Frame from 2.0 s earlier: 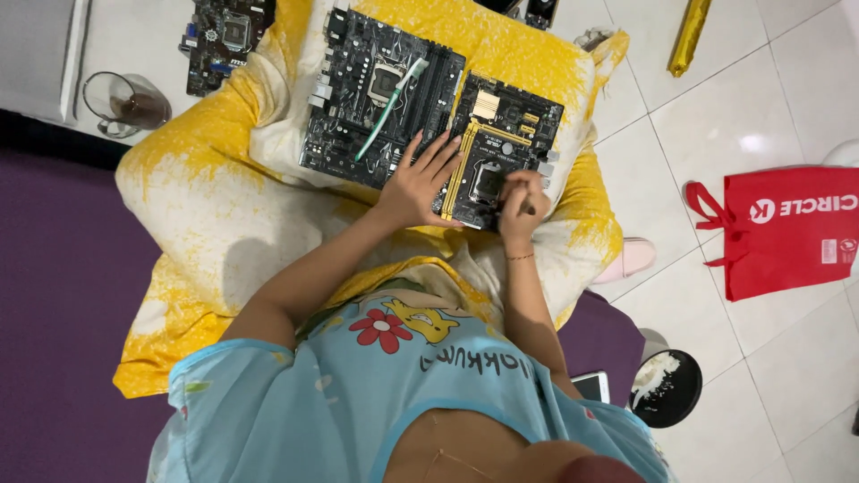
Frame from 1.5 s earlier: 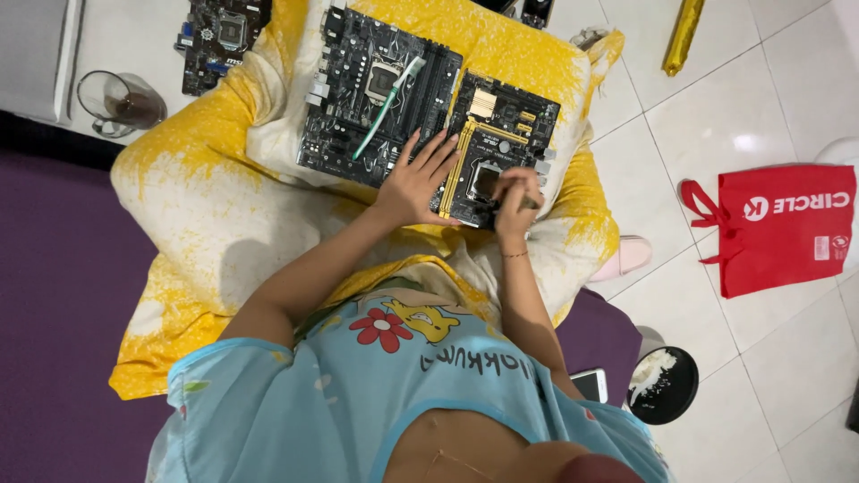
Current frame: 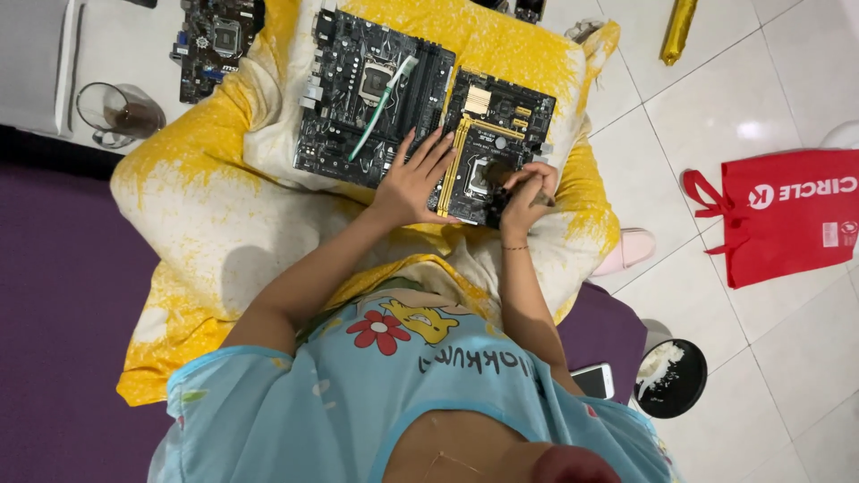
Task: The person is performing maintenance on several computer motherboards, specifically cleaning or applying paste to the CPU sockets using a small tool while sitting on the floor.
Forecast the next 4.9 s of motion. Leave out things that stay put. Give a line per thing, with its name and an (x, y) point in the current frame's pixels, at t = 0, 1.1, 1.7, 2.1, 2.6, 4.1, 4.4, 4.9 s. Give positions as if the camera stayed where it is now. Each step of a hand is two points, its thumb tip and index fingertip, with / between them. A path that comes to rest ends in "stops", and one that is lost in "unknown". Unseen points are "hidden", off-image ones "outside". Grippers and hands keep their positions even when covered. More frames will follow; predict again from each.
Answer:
small wooden-handled paintbrush: (523, 186) (522, 189) (518, 193) (505, 198) (517, 190) (511, 192) (509, 199) (522, 191)
right hand: (537, 173)/(526, 166) (537, 175)/(520, 170) (525, 176)/(512, 172) (510, 180)/(493, 180) (528, 176)/(514, 171) (522, 175)/(504, 173) (517, 178)/(498, 178) (533, 176)/(519, 170)

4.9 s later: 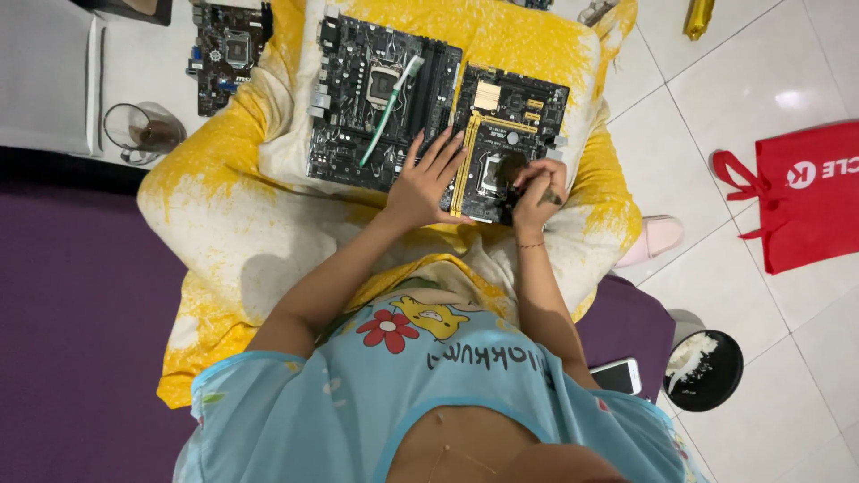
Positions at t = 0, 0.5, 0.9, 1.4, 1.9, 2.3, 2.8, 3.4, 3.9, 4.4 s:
small wooden-handled paintbrush: (534, 186) (511, 199) (522, 192) (521, 195) (522, 193) (513, 195) (532, 189) (542, 189) (550, 171) (554, 165)
right hand: (544, 171)/(530, 166) (514, 180)/(497, 180) (529, 175)/(512, 173) (524, 175)/(506, 175) (528, 174)/(511, 173) (514, 176)/(497, 176) (541, 168)/(525, 164) (557, 166)/(538, 160) (552, 150)/(535, 154) (558, 146)/(541, 147)

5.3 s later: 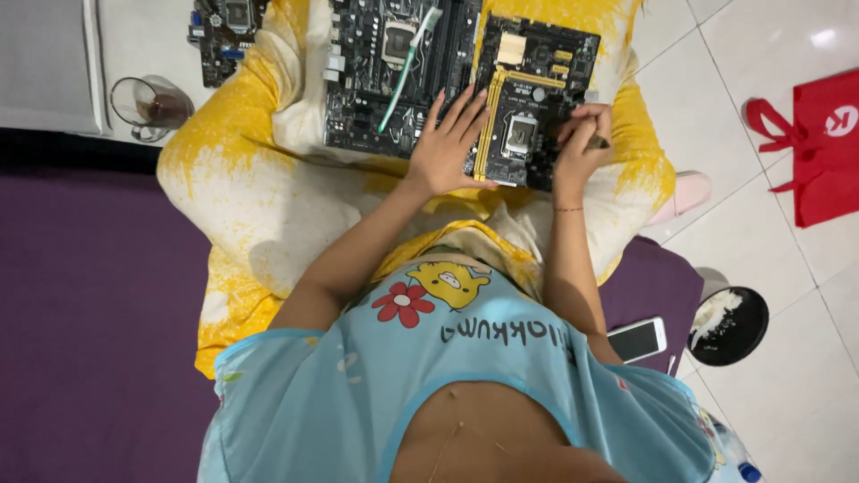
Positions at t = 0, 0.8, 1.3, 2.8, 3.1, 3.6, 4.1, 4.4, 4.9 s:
small wooden-handled paintbrush: (582, 140) (548, 126) (533, 133) (539, 133) (552, 85) (547, 103) (534, 124) (557, 107) (558, 114)
right hand: (589, 122)/(576, 115) (553, 97)/(539, 104) (533, 106)/(519, 114) (549, 103)/(526, 126) (562, 61)/(542, 75) (550, 78)/(524, 99) (540, 102)/(508, 122) (540, 94)/(542, 98) (550, 95)/(549, 105)

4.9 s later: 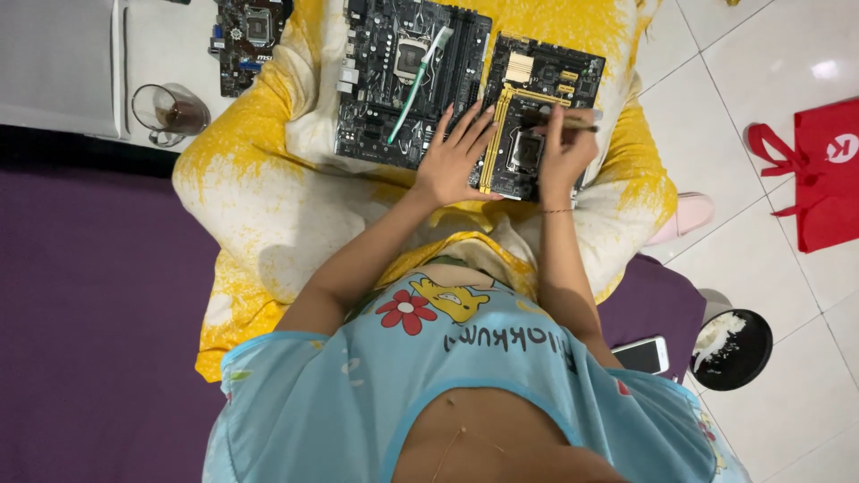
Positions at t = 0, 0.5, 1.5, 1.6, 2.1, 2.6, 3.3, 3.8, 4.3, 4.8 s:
small wooden-handled paintbrush: (564, 125) (536, 132) (591, 128) (579, 129) (579, 127) (555, 114) (535, 157) (548, 116) (535, 169) (548, 104)
right hand: (557, 107)/(555, 115) (526, 114)/(520, 119) (575, 115)/(578, 121) (570, 114)/(572, 121) (569, 114)/(571, 119) (549, 101)/(545, 107) (524, 147)/(520, 146) (535, 111)/(530, 109) (523, 161)/(521, 154) (543, 93)/(543, 90)

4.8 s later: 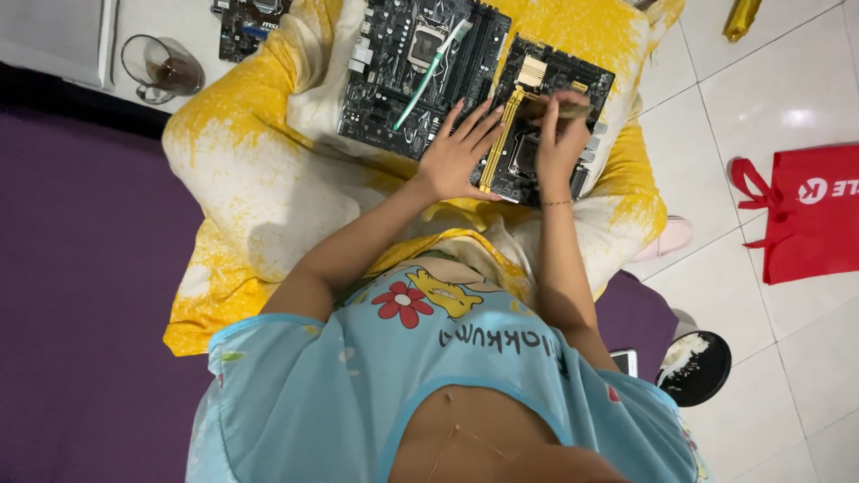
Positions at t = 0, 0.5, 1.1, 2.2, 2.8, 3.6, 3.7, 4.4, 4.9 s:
small wooden-handled paintbrush: (560, 110) (569, 129) (567, 166) (534, 173) (535, 179) (528, 187) (516, 190) (544, 179) (548, 162)
right hand: (556, 99)/(556, 96) (554, 114)/(560, 120) (562, 147)/(560, 156) (525, 160)/(530, 165) (524, 166)/(522, 170) (519, 183)/(520, 177) (506, 187)/(505, 181) (530, 172)/(526, 171) (540, 149)/(534, 137)

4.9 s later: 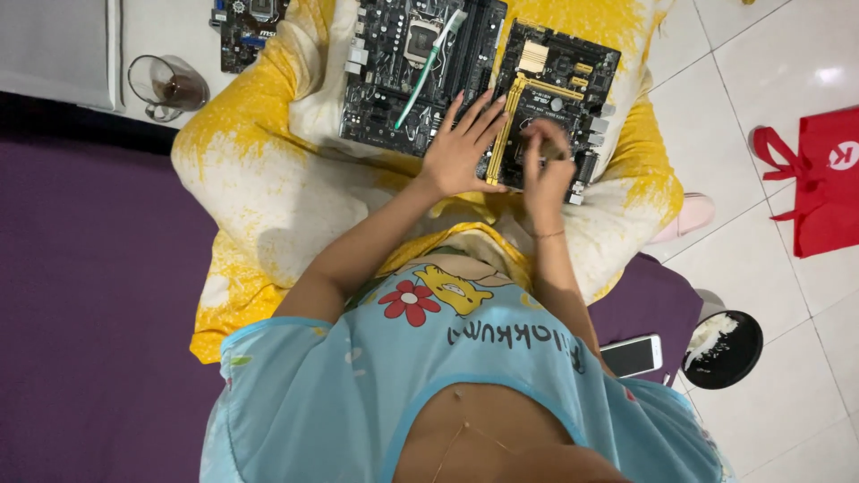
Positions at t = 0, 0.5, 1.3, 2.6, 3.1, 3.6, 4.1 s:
small wooden-handled paintbrush: (545, 149) (562, 156) (566, 163) (558, 118) (557, 132) (574, 100) (560, 125)
right hand: (536, 136)/(529, 124) (557, 136)/(538, 139) (553, 149)/(539, 148) (545, 103)/(529, 113) (542, 117)/(529, 124) (566, 84)/(555, 86) (555, 99)/(546, 96)

